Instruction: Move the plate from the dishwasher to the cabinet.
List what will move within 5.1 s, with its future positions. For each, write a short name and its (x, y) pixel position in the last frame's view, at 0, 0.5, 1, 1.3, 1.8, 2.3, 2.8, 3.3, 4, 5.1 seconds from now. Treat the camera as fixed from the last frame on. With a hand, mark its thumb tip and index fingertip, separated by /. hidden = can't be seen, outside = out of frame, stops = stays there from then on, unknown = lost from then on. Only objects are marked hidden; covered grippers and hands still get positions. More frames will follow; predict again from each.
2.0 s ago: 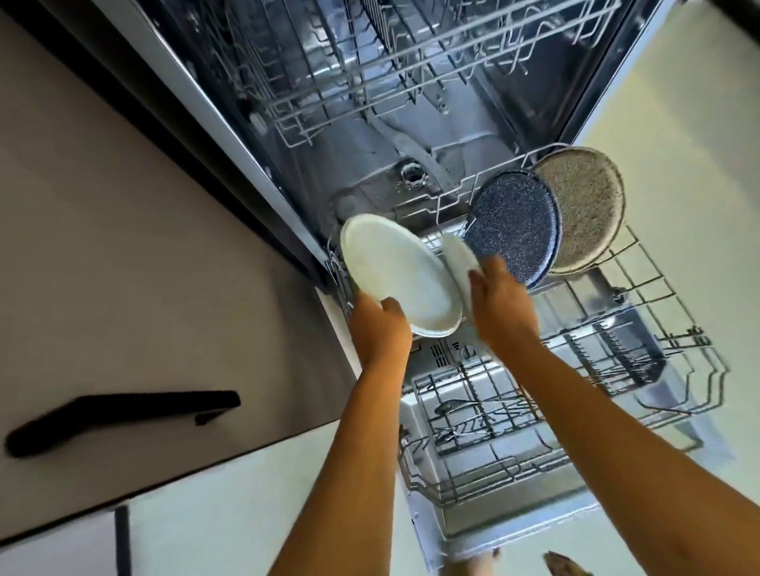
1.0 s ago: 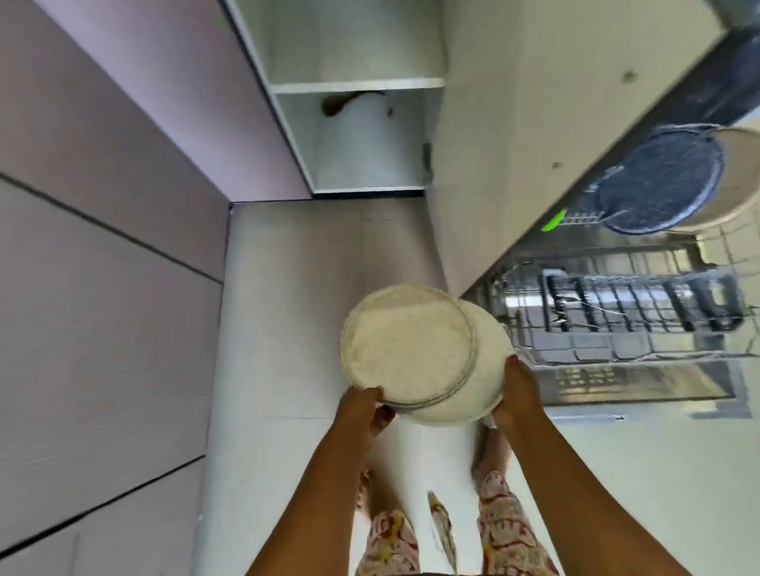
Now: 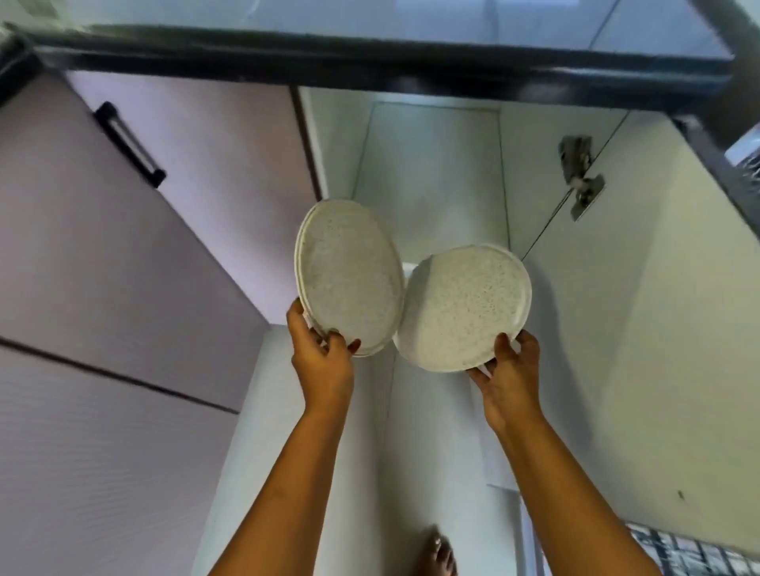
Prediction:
white speckled plate: (349, 278) (411, 213) (406, 195) (405, 195) (406, 183) (411, 148) (417, 136) stops
white speckled plate: (463, 308) (467, 231) (463, 218) (465, 220) (463, 214) (472, 170) (475, 138) stops
left hand: (333, 330)/(305, 291) (390, 239)/(420, 208) (392, 227)/(420, 209) (390, 239)/(415, 221) (382, 228)/(405, 199) (392, 238)/(395, 201) (390, 241)/(395, 202) (393, 240)/(395, 202) (393, 242)/(396, 203) (474, 495)/(481, 484)
right hand: (499, 333)/(507, 320) (463, 235)/(474, 231) (472, 235)/(475, 210) (463, 237)/(471, 219) (422, 237)/(416, 220) (432, 199)/(433, 180) (446, 181)/(451, 161) (437, 195)/(427, 155) (430, 191)/(411, 168) (483, 517)/(479, 473)

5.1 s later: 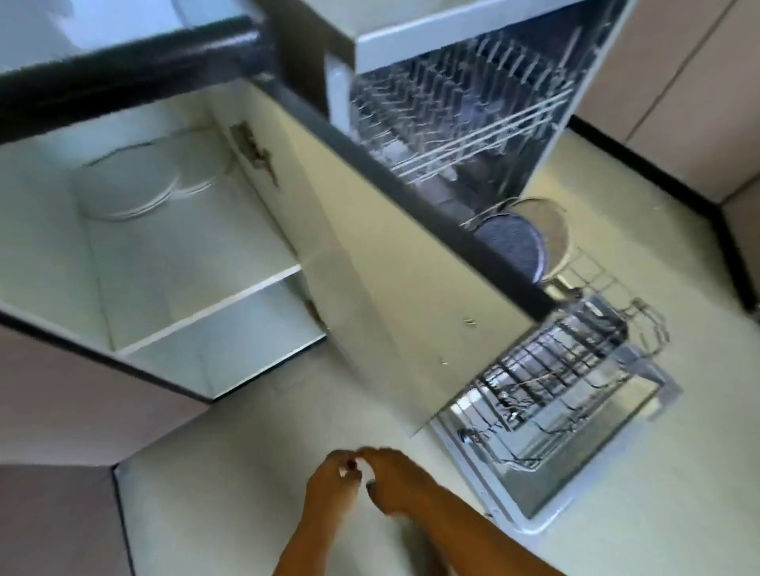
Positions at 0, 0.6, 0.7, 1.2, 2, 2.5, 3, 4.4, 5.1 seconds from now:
dark blue speckled plate: (511, 247) (511, 247) (511, 247) (518, 242) (492, 241) (481, 252) (537, 327) outside (124, 272)
tan speckled plate: (546, 233) (546, 233) (546, 233) (546, 233) (530, 235) (547, 223) (580, 346) outside (130, 394)
left hand: (354, 472)/(358, 457) (524, 384)/(539, 375) (524, 353)/(542, 343) (499, 297)/(510, 287) (474, 269)/(448, 272) (461, 285)/(443, 290) (497, 368)/(477, 364) outside (93, 442)/(90, 432)
right hand: (371, 482)/(354, 448) (551, 371)/(535, 353) (560, 336)/(547, 321) (521, 264)/(527, 263) (553, 243)/(569, 241) (569, 229)/(574, 226) (605, 306)/(599, 316) (251, 428)/(252, 452) (209, 276)/(210, 264)

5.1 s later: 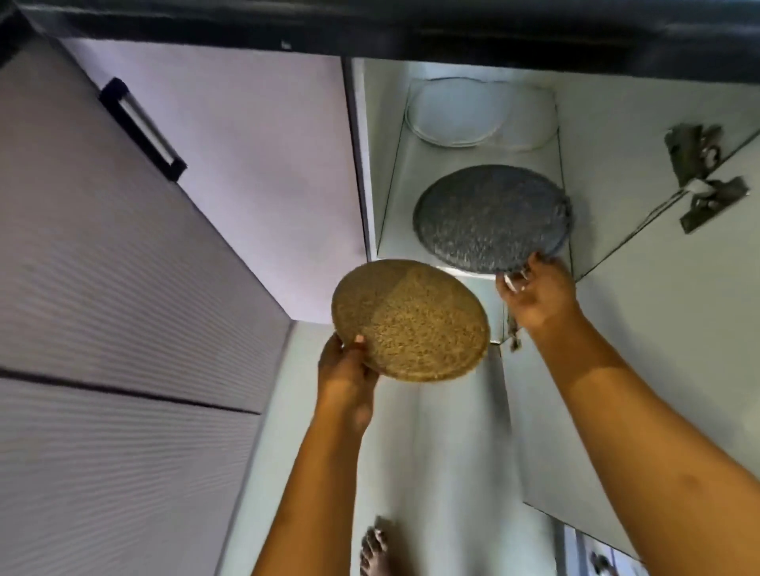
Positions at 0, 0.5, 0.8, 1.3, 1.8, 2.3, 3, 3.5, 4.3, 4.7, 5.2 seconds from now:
dark blue speckled plate: (492, 219) (456, 164) (454, 160) (454, 147) (444, 142) stops
tan speckled plate: (410, 319) (435, 272) (438, 264) (444, 251) (454, 216) (508, 170) (507, 156) (508, 145) (523, 155) stops
left hand: (367, 338)/(361, 323) (395, 291)/(390, 278) (402, 285)/(395, 271) (406, 274)/(399, 259) (417, 237)/(406, 221) (440, 221)/(441, 201) (439, 230)/(445, 212) (441, 240)/(444, 226) (481, 329)/(481, 314) (568, 532)/(566, 507) outside
right hand: (523, 255)/(526, 242) (472, 193)/(488, 184) (474, 180)/(483, 183) (447, 189)/(466, 184) (491, 264)/(492, 260) (521, 199)/(531, 197) (488, 219)/(497, 189) (490, 222)/(503, 182) (502, 328)/(507, 304) (554, 543)/(548, 502) outside

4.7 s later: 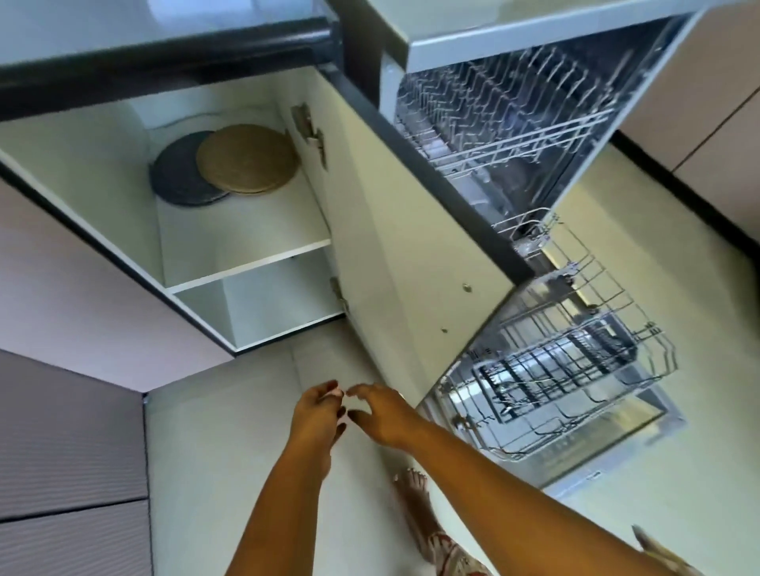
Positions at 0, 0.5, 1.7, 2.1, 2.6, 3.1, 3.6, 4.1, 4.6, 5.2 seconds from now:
green plastic plate: hidden (484, 301) (459, 266) (491, 252) (450, 255) (451, 275) (524, 347) (474, 503) outside (213, 401)
green plastic plate: hidden (443, 304) (443, 304) (443, 304) (456, 300) (470, 295) (560, 368) (523, 451) (402, 492) (316, 350)
left hand: (338, 393)/(340, 381) (460, 412)/(466, 410) (461, 320)/(461, 308) (449, 265)/(450, 281) (425, 286)/(403, 284) (427, 308)/(403, 310) (489, 380)/(467, 373) (444, 522)/(415, 505) outside (250, 423)/(221, 422)
right hand: (348, 410)/(346, 389) (466, 410)/(458, 390) (449, 297)/(448, 291) (471, 294)/(468, 286) (456, 304)/(453, 289) (493, 281)/(483, 284) (610, 346)/(591, 352) (572, 437)/(551, 440) (429, 472)/(422, 468) (339, 347)/(335, 340)

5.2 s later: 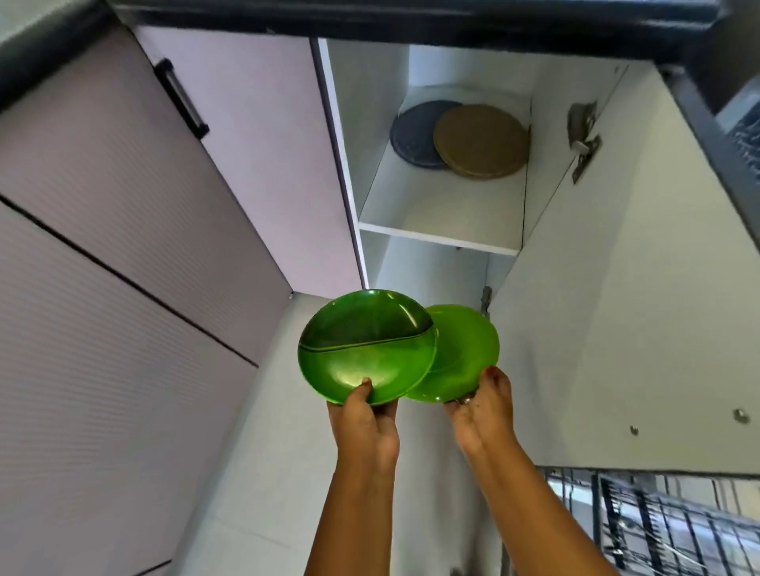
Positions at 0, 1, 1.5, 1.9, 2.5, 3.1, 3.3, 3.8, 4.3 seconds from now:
green plastic plate: (367, 347) (378, 187) (394, 171) (398, 167) (410, 159) (420, 158) (420, 151) stops
green plastic plate: (455, 353) (463, 177) (482, 174) (482, 162) (481, 154) stops
left hand: (373, 380)/(350, 361) (372, 224)/(356, 206) (381, 205)/(367, 184) (384, 204)/(373, 178) (382, 191)/(390, 164) (377, 231)/(404, 184) (380, 239)/(405, 192) (379, 247)/(396, 203) (394, 247)/(401, 203)
right hand: (480, 364)/(477, 354) (488, 198)/(484, 179) (467, 191)/(513, 184) (470, 187)/(503, 170) (465, 163)/(440, 178) (436, 176)/(451, 170) (430, 171)/(451, 167) (424, 173)/(449, 162) (424, 198)/(445, 188)

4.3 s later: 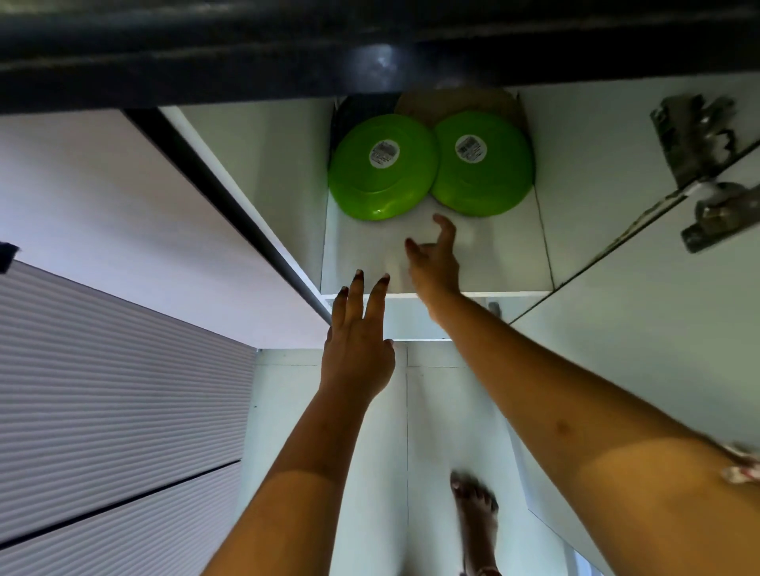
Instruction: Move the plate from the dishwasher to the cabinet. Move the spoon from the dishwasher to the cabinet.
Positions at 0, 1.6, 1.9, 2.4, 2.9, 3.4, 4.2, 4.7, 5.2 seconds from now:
left hand: (384, 334)/(380, 270) outside outside outside outside outside (699, 556)/(718, 558) outside outside
right hand: (407, 241)/(432, 216) outside outside/(738, 574) outside outside outside/(740, 566) outside outside outside

